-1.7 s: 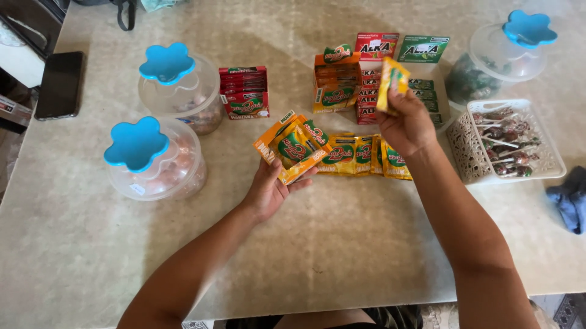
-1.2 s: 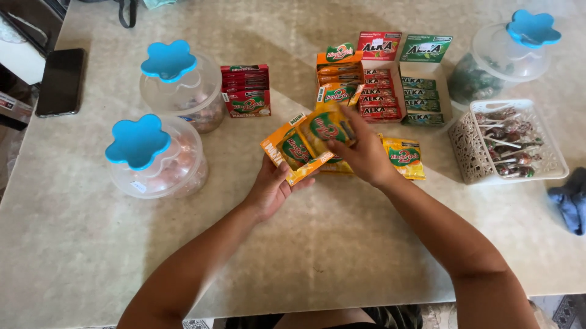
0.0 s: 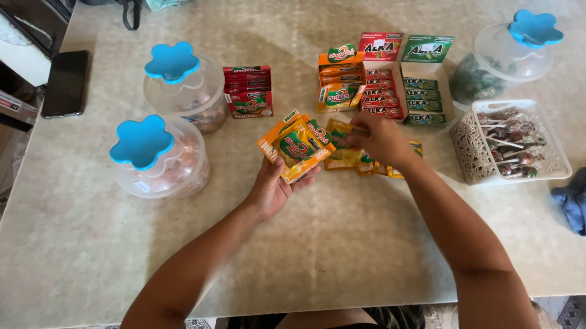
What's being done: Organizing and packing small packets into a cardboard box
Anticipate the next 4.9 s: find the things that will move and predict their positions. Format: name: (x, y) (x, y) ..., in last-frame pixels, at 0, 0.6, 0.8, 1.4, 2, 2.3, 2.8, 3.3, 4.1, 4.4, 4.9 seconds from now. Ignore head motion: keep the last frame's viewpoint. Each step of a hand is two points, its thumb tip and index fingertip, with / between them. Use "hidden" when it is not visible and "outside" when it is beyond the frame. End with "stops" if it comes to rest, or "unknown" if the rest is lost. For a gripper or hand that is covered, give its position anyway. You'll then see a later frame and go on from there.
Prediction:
yellow drink mix packet: (342, 135) (383, 86) (355, 106) hidden hidden hidden hidden hidden hidden hidden hidden
yellow drink mix packet: (365, 162) (365, 162) (365, 162) (365, 162) (371, 144) (382, 105) (383, 90) (331, 129) hidden hidden hidden
yellow drink mix packet: (340, 158) (340, 158) (340, 158) (340, 158) (340, 158) (340, 158) (340, 158) (340, 158) (342, 155) (347, 145) (424, 68)
left hand: (281, 157)/(283, 139) (280, 161)/(295, 144) (282, 158)/(284, 140) stops
right hand: (347, 142)/(351, 126) (391, 94)/(394, 68) (361, 116)/(373, 83) (351, 134)/(343, 117) (368, 150)/(360, 125) (396, 97)/(387, 95) (387, 96)/(387, 82) (329, 144)/(342, 107) (344, 177)/(339, 131) (347, 148)/(347, 133) (434, 72)/(429, 70)

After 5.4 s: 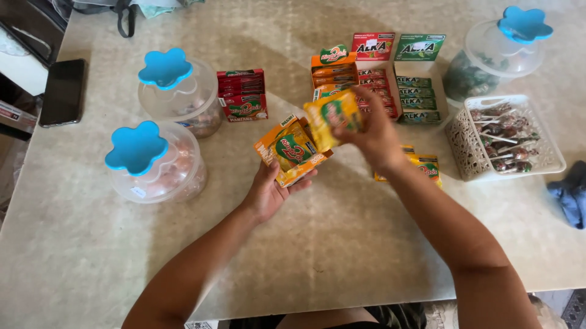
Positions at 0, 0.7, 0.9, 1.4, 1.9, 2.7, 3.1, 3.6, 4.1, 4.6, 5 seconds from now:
yellow drink mix packet: (333, 119) (287, 147) hidden hidden hidden hidden hidden hidden hidden hidden hidden
yellow drink mix packet: (388, 166) (388, 166) (386, 166) (373, 127) (400, 82) (394, 76) (335, 117) (292, 149) hidden hidden hidden
yellow drink mix packet: (426, 169) (426, 169) (426, 169) (426, 169) (426, 169) (426, 169) (426, 169) (426, 169) (426, 169) (416, 177) (380, 169)
left hand: (276, 160)/(281, 143) (273, 158)/(279, 143) (272, 158)/(279, 143) (272, 158)/(279, 143) (272, 159)/(280, 143) (273, 160)/(281, 144) (277, 162)/(282, 145) (284, 165)/(282, 144) (287, 163)/(285, 143) (284, 167)/(294, 150) (285, 165)/(285, 145)
right hand: (335, 131)/(355, 87) (378, 156)/(368, 126) (389, 172)/(378, 137) (382, 121)/(378, 119) (402, 93)/(395, 79) (387, 96)/(393, 81) (349, 136)/(356, 96) (327, 155)/(312, 140) (354, 173)/(338, 132) (419, 197)/(406, 153) (395, 173)/(387, 157)

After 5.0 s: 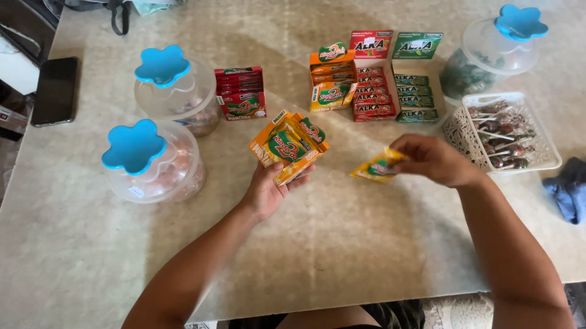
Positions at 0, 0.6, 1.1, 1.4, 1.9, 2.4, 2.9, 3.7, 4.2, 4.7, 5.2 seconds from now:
yellow cardboard packet box: (288, 147) (288, 147) (284, 149) (286, 154) (290, 155) (288, 154) (286, 156) (312, 148) (311, 148) (303, 151) (309, 159)
yellow drink mix packet: (380, 166) (380, 100) (322, 113) (314, 119) (319, 125) (286, 149) hidden hidden hidden hidden hidden
left hand: (283, 164)/(282, 144) (285, 165)/(284, 146) (285, 167)/(286, 145) (286, 171)/(287, 147) (287, 173)/(289, 148) (289, 168)/(290, 148) (291, 162)/(291, 151) (302, 177)/(269, 138) (305, 173)/(277, 132) (297, 181)/(270, 128) (295, 189)/(322, 140)
right hand: (393, 171)/(385, 155) (392, 117)/(392, 85) (333, 136)/(354, 88) (327, 139)/(335, 92) (327, 145)/(331, 101) (310, 152)/(299, 132) (307, 156)/(292, 134) (320, 176)/(340, 113) (311, 174)/(325, 124) (312, 184)/(312, 127) (319, 180)/(314, 138)

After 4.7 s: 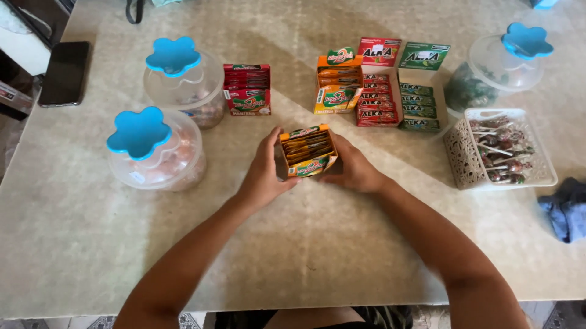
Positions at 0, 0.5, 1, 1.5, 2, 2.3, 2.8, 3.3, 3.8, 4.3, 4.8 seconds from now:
yellow cardboard packet box: (308, 152) (320, 158) (316, 141) (330, 64) (327, 59) (324, 76) (322, 83) (327, 84) stops
left hand: (299, 181)/(277, 126) (297, 189)/(328, 142) (292, 158)/(323, 120) (303, 85)/(327, 53) (302, 83)/(323, 52) (304, 97)/(323, 70) (300, 103)/(325, 70) (302, 96)/(326, 60) (334, 68)/(323, 72) (333, 76)/(332, 70) (330, 70)/(323, 77)
right hand: (314, 184)/(319, 128) (321, 181)/(320, 140) (344, 153)/(337, 125) (349, 145)/(337, 125) (349, 145)/(338, 125) (349, 145)/(338, 125) (349, 146)/(338, 126) (347, 146)/(338, 126) (350, 143)/(340, 125) stops

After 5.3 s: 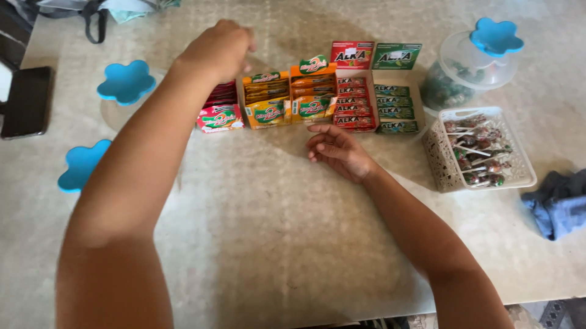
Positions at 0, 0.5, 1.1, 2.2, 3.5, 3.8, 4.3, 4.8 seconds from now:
red cardboard packet box: (220, 108) (218, 113) (221, 111) (297, 187) (282, 201) (283, 198) (266, 183) (280, 197)
red drink mix packet: hidden hidden hidden hidden (299, 188) (307, 171) (326, 165) (316, 168)
left hand: (244, 66)/(250, 51) (215, 90)/(222, 88) (207, 87)/(216, 84) (294, 126)/(308, 97) (291, 218)/(276, 166) (289, 219)/(276, 166) (273, 201)/(259, 156) (290, 218)/(275, 166)
right hand: (320, 148)/(311, 129) (319, 149)/(311, 131) (318, 149)/(311, 131) (302, 189)/(298, 149) (312, 157)/(310, 152) (332, 139)/(331, 135) (328, 142)/(326, 135) (302, 183)/(299, 150)

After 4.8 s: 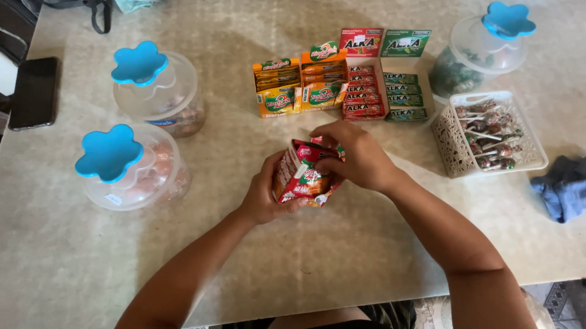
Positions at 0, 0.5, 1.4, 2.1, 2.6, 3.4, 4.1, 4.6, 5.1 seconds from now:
red cardboard packet box: (304, 175) (297, 161) (301, 175) (288, 154) (295, 160) (281, 148) (291, 157) (297, 164) (281, 149)
red drink mix packet: (311, 176) (375, 109) hidden (347, 154) (347, 154) (347, 154) hidden hidden hidden
red drink mix packet: hidden hidden (306, 179) (380, 157) stops
red drink mix packet: hidden hidden hidden hidden hidden (366, 103) (327, 151) stops
red drink mix packet: hidden hidden hidden hidden hidden hidden hidden (313, 151) (351, 153)
left hand: (305, 203)/(287, 153) (299, 187)/(275, 144) (306, 204)/(285, 151) (296, 178)/(264, 139) (300, 187)/(271, 141) (288, 172)/(255, 139) (297, 183)/(265, 141) (303, 192)/(276, 143) (290, 174)/(256, 138)
right hand: (316, 168)/(314, 135) (388, 99)/(384, 90) (311, 173)/(308, 142) (384, 137)/(374, 134) (341, 142)/(341, 121) (383, 100)/(378, 91) (320, 141)/(320, 125) (329, 131)/(326, 127) (353, 134)/(348, 135)

